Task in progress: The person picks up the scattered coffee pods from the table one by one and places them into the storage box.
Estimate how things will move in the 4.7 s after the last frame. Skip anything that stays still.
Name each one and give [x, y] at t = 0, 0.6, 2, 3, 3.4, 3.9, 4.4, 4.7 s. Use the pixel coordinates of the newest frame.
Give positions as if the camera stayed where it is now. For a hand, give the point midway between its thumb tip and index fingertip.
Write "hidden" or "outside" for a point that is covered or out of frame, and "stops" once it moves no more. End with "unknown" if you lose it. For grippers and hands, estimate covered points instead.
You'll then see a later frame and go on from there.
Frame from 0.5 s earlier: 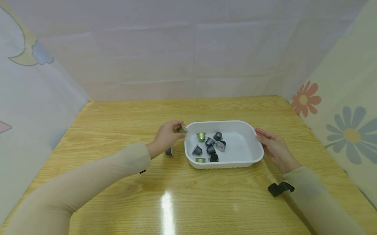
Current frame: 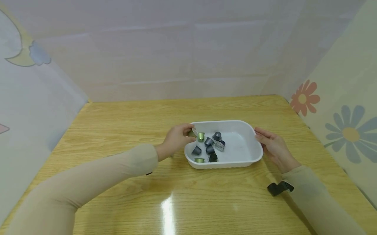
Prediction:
green coffee pod: [193, 133] [206, 137] [227, 142] [234, 155] stops
left hand: [199, 133] [212, 137] [235, 143] [234, 146] [215, 139] [194, 135] [184, 140] [180, 144]

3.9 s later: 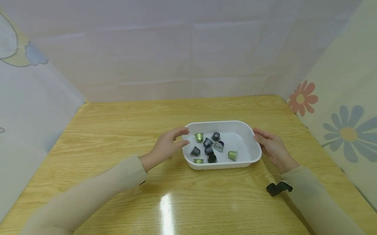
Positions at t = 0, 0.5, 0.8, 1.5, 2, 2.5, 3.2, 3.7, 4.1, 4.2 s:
black coffee pod: hidden [169, 154] [169, 154] [167, 152] [167, 148] [168, 142] [183, 136] [198, 137] [204, 139] [206, 138]
left hand: [192, 136] [182, 141] [178, 145] [176, 150] [175, 148] [176, 141] [192, 135] [206, 136] [213, 136] [215, 137]

